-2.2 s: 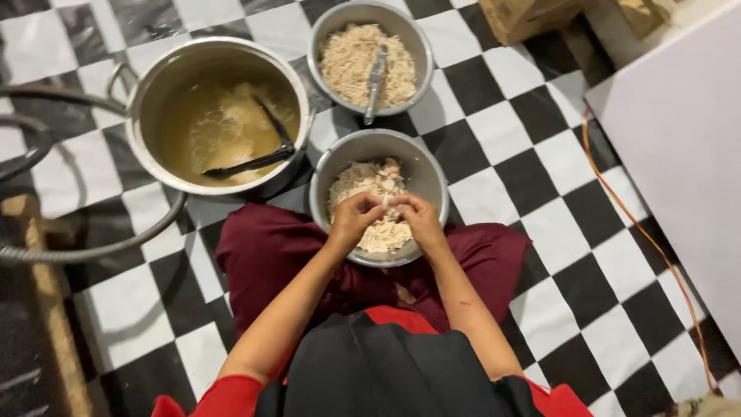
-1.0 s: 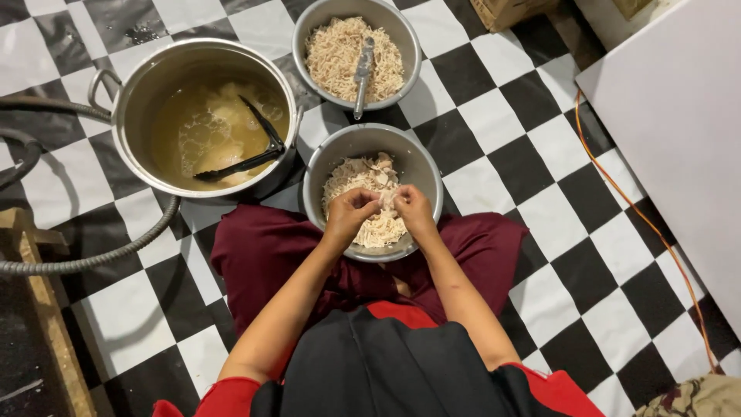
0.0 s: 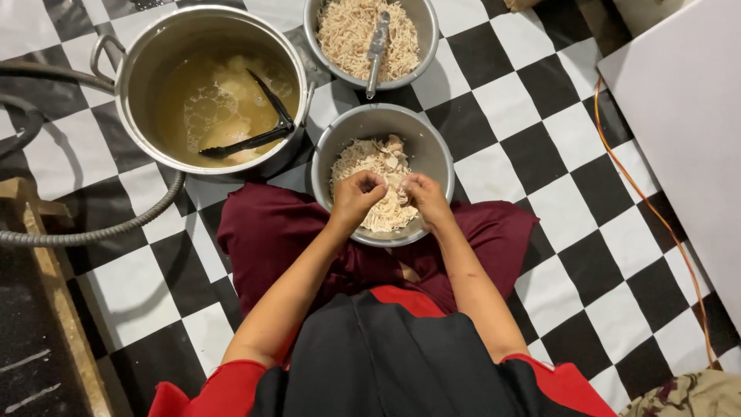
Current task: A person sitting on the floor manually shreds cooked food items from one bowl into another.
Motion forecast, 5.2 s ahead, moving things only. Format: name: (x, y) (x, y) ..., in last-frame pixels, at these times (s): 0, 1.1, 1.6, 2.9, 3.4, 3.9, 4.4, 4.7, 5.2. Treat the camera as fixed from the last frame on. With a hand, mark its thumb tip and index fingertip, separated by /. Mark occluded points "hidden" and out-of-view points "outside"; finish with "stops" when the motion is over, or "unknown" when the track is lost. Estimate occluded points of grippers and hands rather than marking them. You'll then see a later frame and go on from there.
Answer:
piece of cooked chicken: (402, 189) (389, 168) (396, 183) (401, 182) (397, 177) (419, 174) (385, 183) (384, 181) (393, 181)
left hand: (387, 190)/(384, 185) (388, 175)/(383, 147) (366, 181)/(367, 181) (386, 186)/(384, 185) (394, 188)/(390, 180) (363, 178)/(363, 171) (384, 190)/(377, 163) (390, 193)/(383, 167) (390, 191)/(388, 182)
right hand: (406, 184)/(404, 180) (391, 178)/(391, 159) (396, 189)/(390, 178) (401, 188)/(411, 178) (392, 188)/(400, 165) (413, 186)/(410, 169) (392, 184)/(389, 178) (388, 180)/(388, 176) (395, 187)/(398, 169)

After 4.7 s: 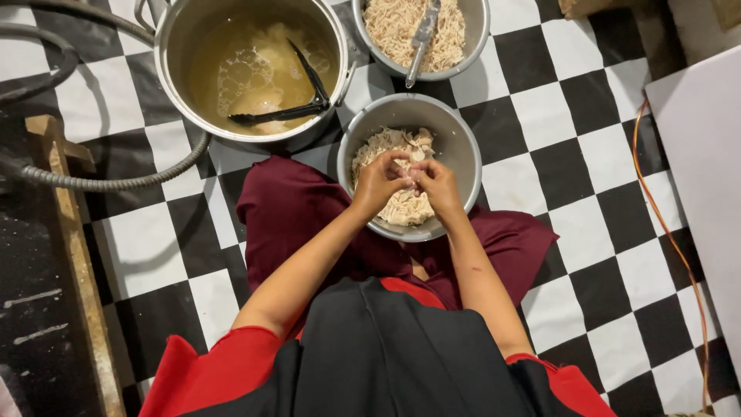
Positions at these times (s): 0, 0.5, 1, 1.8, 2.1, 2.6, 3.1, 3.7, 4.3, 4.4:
piece of cooked chicken: (409, 171) (418, 173) (419, 175) (416, 177) (423, 174) (424, 184) (416, 176) stops
left hand: (414, 185)/(410, 158) (413, 183)/(413, 174) (417, 179)/(414, 176) (406, 180)/(407, 175) (404, 174)/(405, 171) (394, 183)/(404, 157) (408, 176)/(408, 172) (410, 185)/(410, 166) (414, 177)/(405, 153) (412, 176)/(402, 151)
right hand: (412, 171)/(412, 166) (419, 180)/(424, 162) (422, 175)/(429, 161) (420, 178)/(420, 171) (423, 170)/(422, 169) (416, 187)/(419, 183) (420, 177)/(421, 164) (417, 184)/(421, 171) (429, 178)/(424, 172) (420, 178)/(421, 171)

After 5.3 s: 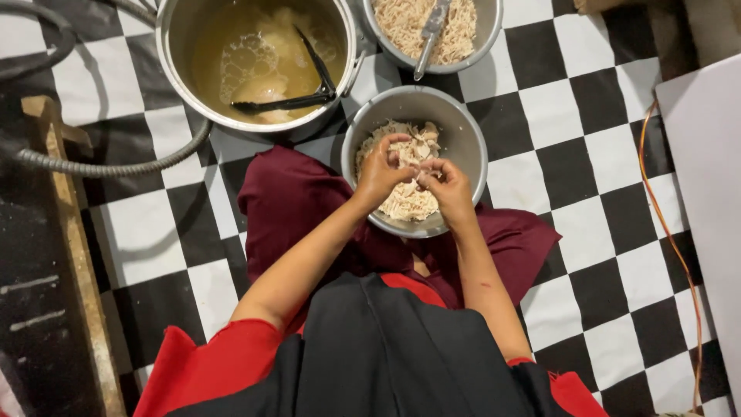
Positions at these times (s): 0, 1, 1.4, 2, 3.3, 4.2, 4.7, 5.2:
left hand: (414, 172)/(406, 137) (411, 174)/(408, 139) (398, 160)/(405, 143) (415, 180)/(414, 153) (412, 172)/(411, 140) (424, 184)/(418, 177) (419, 171)/(420, 170) (421, 173)/(420, 168)
right hand: (418, 177)/(422, 165) (425, 173)/(424, 167) (436, 178)/(436, 159) (414, 179)/(418, 163) (414, 176)/(419, 164) (432, 177)/(429, 163) stops

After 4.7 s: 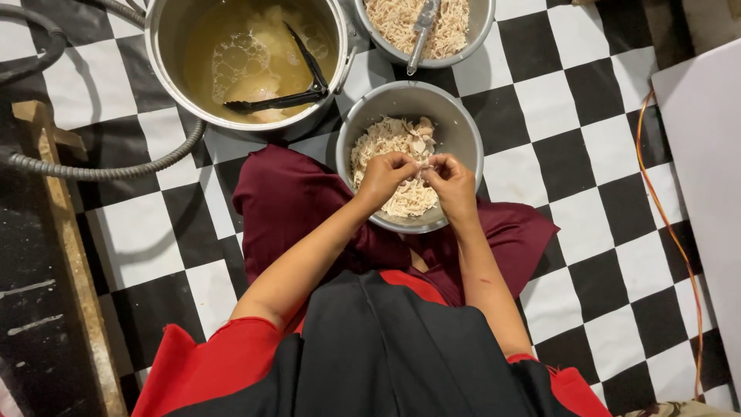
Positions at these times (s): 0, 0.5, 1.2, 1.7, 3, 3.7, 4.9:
piece of cooked chicken: (423, 168) (427, 164) (424, 167) (420, 162) (449, 168) (430, 174) (430, 169)
left hand: (416, 168)/(417, 166) (419, 170)/(417, 164) (420, 172)/(416, 165) (415, 168)/(416, 162) (413, 173)/(414, 163) (403, 170)/(409, 151) (415, 175)/(411, 140)
right hand: (424, 173)/(429, 163) (428, 170)/(433, 158) (426, 171)/(430, 160) (420, 169)/(425, 155) (442, 176)/(447, 158) (428, 176)/(429, 162) (437, 176)/(429, 171)

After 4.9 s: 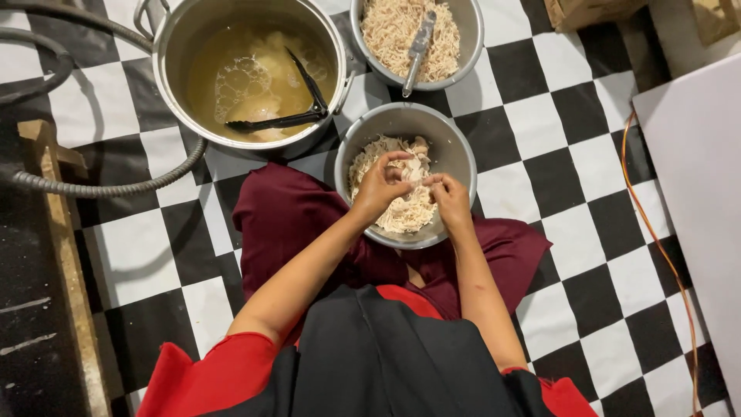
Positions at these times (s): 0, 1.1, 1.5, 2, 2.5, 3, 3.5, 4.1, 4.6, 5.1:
left hand: (411, 188)/(406, 154) (413, 187)/(408, 153) (414, 189)/(413, 178) (412, 179)/(412, 178) (406, 179)/(413, 177) (411, 189)/(412, 156) (416, 185)/(414, 153) (416, 185)/(408, 150) (415, 185)/(410, 150) (412, 182)/(413, 156)
right hand: (432, 189)/(424, 184) (430, 184)/(424, 176) (436, 180)/(429, 171) (425, 184)/(429, 174) (432, 184)/(434, 178) (417, 187)/(424, 174) (414, 182)/(424, 175) (435, 183)/(429, 175) (431, 181)/(429, 174) (427, 191)/(426, 178)

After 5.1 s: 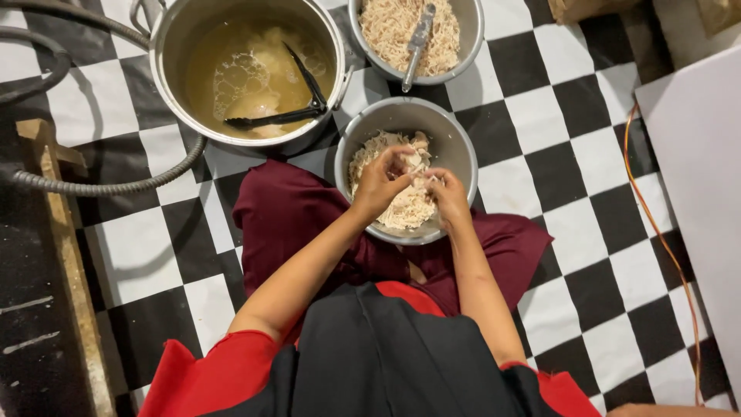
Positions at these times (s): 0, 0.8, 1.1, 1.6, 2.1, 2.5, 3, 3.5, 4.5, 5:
piece of cooked chicken: (425, 181) (427, 182) (424, 178) (422, 181) (431, 170) (445, 186) (423, 179) (422, 175) (421, 174) (423, 169)
left hand: (412, 178)/(413, 152) (420, 185)/(420, 180) (418, 184)/(418, 180) (414, 192)/(411, 189) (424, 179)/(422, 175) (401, 194)/(397, 189) (416, 184)/(416, 180) (420, 181)/(418, 171) (418, 182)/(420, 164) (412, 172)/(411, 151)
right hand: (427, 187)/(426, 174) (433, 186)/(434, 173) (425, 185)/(423, 173) (430, 180)/(430, 175) (437, 176)/(431, 163) (446, 187)/(445, 179) (427, 189)/(428, 170) (416, 182)/(420, 174) (422, 181)/(424, 166) (424, 181)/(426, 166)

